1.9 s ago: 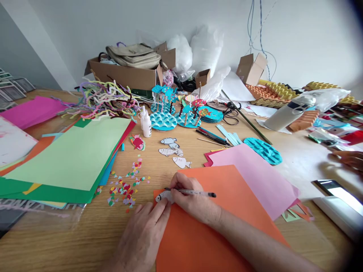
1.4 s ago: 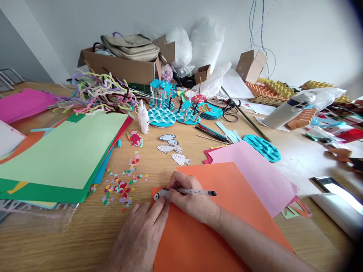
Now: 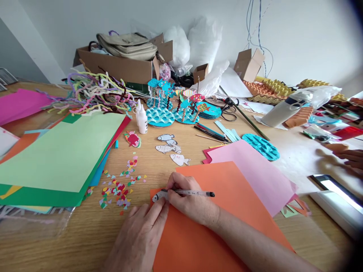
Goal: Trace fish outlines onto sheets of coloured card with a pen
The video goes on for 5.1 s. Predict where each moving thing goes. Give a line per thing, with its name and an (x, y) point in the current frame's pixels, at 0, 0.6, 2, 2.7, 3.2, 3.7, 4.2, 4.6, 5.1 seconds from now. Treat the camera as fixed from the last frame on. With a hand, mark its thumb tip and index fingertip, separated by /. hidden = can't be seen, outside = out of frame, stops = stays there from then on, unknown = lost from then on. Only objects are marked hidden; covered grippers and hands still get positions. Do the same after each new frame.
clear pen with black tip: (189, 193) (189, 193) (190, 183) (185, 188) (177, 188) (176, 189) stops
right hand: (172, 193)/(171, 193) (172, 194)/(171, 194) (174, 188)/(172, 188) (169, 193)/(168, 193) (162, 199)/(159, 198) stops

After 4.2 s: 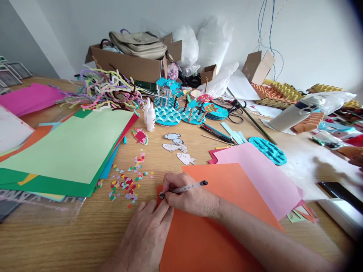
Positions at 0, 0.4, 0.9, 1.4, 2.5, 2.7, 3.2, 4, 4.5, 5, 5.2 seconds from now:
clear pen with black tip: (185, 188) (185, 188) (185, 189) (203, 199) (195, 205) (194, 205) (195, 201) (222, 180) (224, 181) (222, 218) (200, 213)
white paper fish template: (163, 196) (163, 195) (163, 195) (172, 192) (175, 195) (174, 195) (176, 190) (176, 138) (176, 142) stops
left hand: (162, 221)/(173, 206) (162, 221)/(173, 206) (159, 219)/(172, 205) (154, 219)/(173, 201) (163, 195)/(169, 196) (163, 195)/(168, 195) (166, 191)/(172, 190) (180, 135)/(178, 133) (165, 150)/(173, 152) (153, 223)/(169, 233) (155, 224)/(168, 231)
right hand: (171, 196)/(169, 196) (170, 197)/(167, 197) (171, 196)/(169, 196) (187, 191)/(181, 183) (191, 193)/(183, 188) (190, 192)/(183, 188) (190, 193)/(185, 185) (209, 170)/(207, 164) (206, 169)/(201, 167) (196, 207)/(195, 207) (183, 205)/(179, 204)

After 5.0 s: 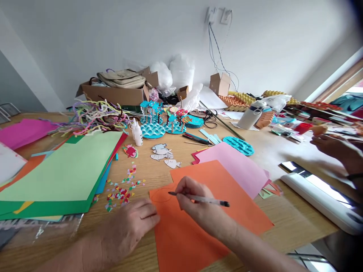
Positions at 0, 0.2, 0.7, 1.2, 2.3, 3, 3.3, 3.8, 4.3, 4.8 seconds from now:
clear pen with black tip: (200, 199) (186, 203) (182, 208) (181, 208) (184, 209) (183, 208) (186, 209) (187, 207) (182, 207) (185, 208)
left hand: (148, 221)/(163, 227) (151, 224)/(164, 228) (156, 220)/(165, 220) (155, 224)/(164, 223) (150, 214)/(164, 211) (150, 216)/(165, 212) (151, 216)/(165, 211) (152, 217)/(165, 211) (150, 214)/(167, 211) (152, 214)/(165, 210)
right hand: (181, 196)/(179, 196) (172, 201)/(168, 200) (170, 201)/(165, 201) (169, 200)/(164, 200) (170, 203)/(167, 201) (171, 202)/(167, 202) (173, 206)/(170, 205) (173, 204)/(170, 204) (169, 201)/(164, 200) (172, 204)/(169, 204)

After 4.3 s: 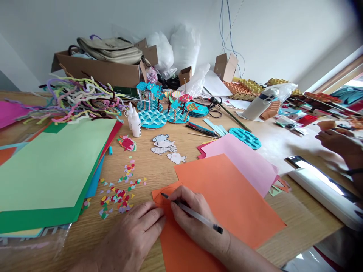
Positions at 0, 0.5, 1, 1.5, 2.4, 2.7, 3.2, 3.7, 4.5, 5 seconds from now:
clear pen with black tip: (192, 212) (196, 215) (198, 215) (198, 216) (194, 215) (192, 214) (197, 218) (198, 218) (194, 218) (193, 218)
right hand: (175, 205)/(171, 204) (180, 209)/(177, 210) (182, 212)/(178, 212) (181, 212)/(178, 212) (178, 208)/(174, 206) (177, 206)/(171, 205) (181, 212)/(177, 212) (182, 213)/(178, 213) (177, 210)/(172, 211) (178, 210)/(173, 211)

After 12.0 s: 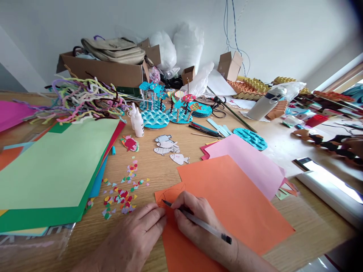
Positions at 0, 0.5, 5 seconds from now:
clear pen with black tip: (197, 220) (196, 220) (255, 247)
striped paper fish template: (162, 150) (162, 150) (168, 171)
left hand: (146, 229)/(171, 219) (146, 228)/(171, 219) (164, 174)/(164, 169)
right hand: (181, 212)/(175, 212) (180, 212)/(175, 213) (241, 239)/(223, 231)

